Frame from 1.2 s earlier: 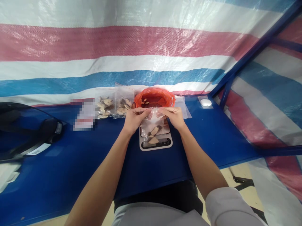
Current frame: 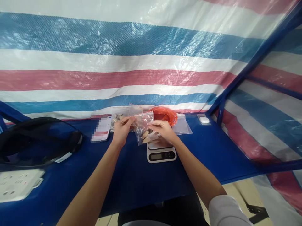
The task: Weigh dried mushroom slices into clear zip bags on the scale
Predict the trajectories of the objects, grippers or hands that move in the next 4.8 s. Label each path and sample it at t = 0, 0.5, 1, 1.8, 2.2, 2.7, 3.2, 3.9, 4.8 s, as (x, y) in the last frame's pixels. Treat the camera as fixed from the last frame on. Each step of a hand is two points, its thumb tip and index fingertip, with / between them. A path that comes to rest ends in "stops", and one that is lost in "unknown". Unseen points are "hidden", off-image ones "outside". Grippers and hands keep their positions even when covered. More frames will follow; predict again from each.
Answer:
clear zip bag of mushroom slices: (144, 127) (122, 112) (119, 116) (123, 118) (121, 115) (121, 118) stops
left hand: (136, 116)/(136, 118) (120, 118)/(119, 113) (121, 120)/(122, 115) (124, 119)/(125, 114) (130, 125)/(131, 119) (142, 140)/(142, 134) (143, 142)/(142, 134) (143, 142)/(143, 134) (144, 140)/(142, 132)
right hand: (148, 127)/(147, 126) (125, 112)/(125, 111) unknown

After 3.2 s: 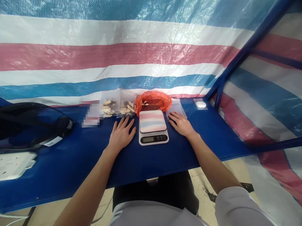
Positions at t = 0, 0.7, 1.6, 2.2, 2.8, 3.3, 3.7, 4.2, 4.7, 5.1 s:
clear zip bag: (177, 108) (177, 108) (177, 108) (175, 111) (173, 110) (152, 116) (149, 110) (146, 110) (145, 111) (147, 109)
left hand: (134, 128)/(134, 119) (134, 127)/(134, 120) (135, 125)/(134, 118) (135, 125)/(134, 118) (141, 111)/(144, 110) (145, 103)/(152, 107) (145, 105)/(146, 102) (141, 102)/(142, 101) (141, 103)/(143, 103) (141, 103)/(141, 101)
right hand: (169, 121)/(167, 115) (170, 121)/(167, 116) (170, 115)/(168, 111) (174, 112)/(173, 111) (173, 109)/(172, 109) (153, 107)/(152, 106) (155, 101)/(154, 104) (147, 93)/(145, 95) (144, 100)/(143, 101) (147, 94)/(149, 97)

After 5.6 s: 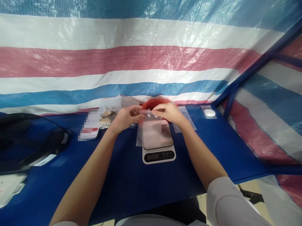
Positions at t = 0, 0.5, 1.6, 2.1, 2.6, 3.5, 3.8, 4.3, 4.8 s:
clear zip bag: (150, 129) (148, 131) (146, 129) (151, 127) (151, 126) (150, 126) (147, 125) (136, 123) (136, 123)
left hand: (146, 116)/(144, 111) (148, 110)/(147, 119) (151, 116)/(145, 123) (156, 118)/(152, 108) (159, 124)/(150, 104) (159, 124)/(152, 106) (158, 120)/(153, 107) (145, 114)/(138, 105) (145, 115)/(139, 106)
right hand: (153, 112)/(152, 115) (151, 115)/(150, 117) (157, 116)/(156, 119) (158, 115)/(160, 119) (156, 115)/(156, 117) unknown

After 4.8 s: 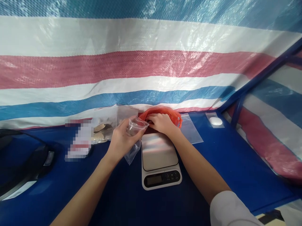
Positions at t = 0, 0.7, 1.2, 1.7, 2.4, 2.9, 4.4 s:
clear zip bag: (134, 138) (137, 139) (143, 143) (139, 138) (133, 133) (133, 133) (137, 136)
dried mushroom slice: hidden (152, 121) (143, 131) hidden hidden hidden hidden
left hand: (145, 128)/(138, 117) (148, 132)/(143, 119) (152, 137)/(150, 122) (148, 132)/(144, 119) (140, 124)/(135, 116) (140, 125)/(135, 118) (144, 130)/(141, 120)
right hand: (148, 123)/(146, 121) (150, 122)/(148, 122) (148, 131)/(147, 136) unknown

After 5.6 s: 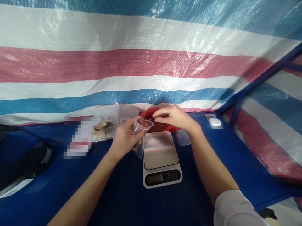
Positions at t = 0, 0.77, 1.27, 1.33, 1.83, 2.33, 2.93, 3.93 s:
dried mushroom slice: hidden hidden (153, 118) (154, 117) (145, 126) hidden hidden hidden
left hand: (149, 129)/(145, 119) (147, 127)/(143, 119) (146, 128)/(143, 119) (147, 128)/(144, 119) (152, 133)/(152, 125) (151, 132)/(149, 121) (146, 125)/(139, 116) (147, 129)/(144, 118)
right hand: (155, 120)/(151, 120) (150, 122)/(147, 124) (153, 119)/(151, 121) (153, 119)/(151, 120) (148, 125)/(144, 128) (147, 125)/(142, 126) (146, 123)/(144, 123) (155, 122)/(150, 118)

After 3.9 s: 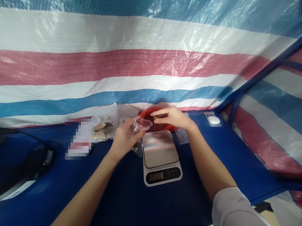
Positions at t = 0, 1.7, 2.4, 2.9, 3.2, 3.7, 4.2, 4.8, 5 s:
clear zip bag: (139, 135) (147, 136) (161, 140) stops
left hand: (147, 128)/(143, 118) (157, 136)/(154, 123) (155, 151)/(151, 135) (144, 151)/(143, 138) (138, 155)/(138, 142) stops

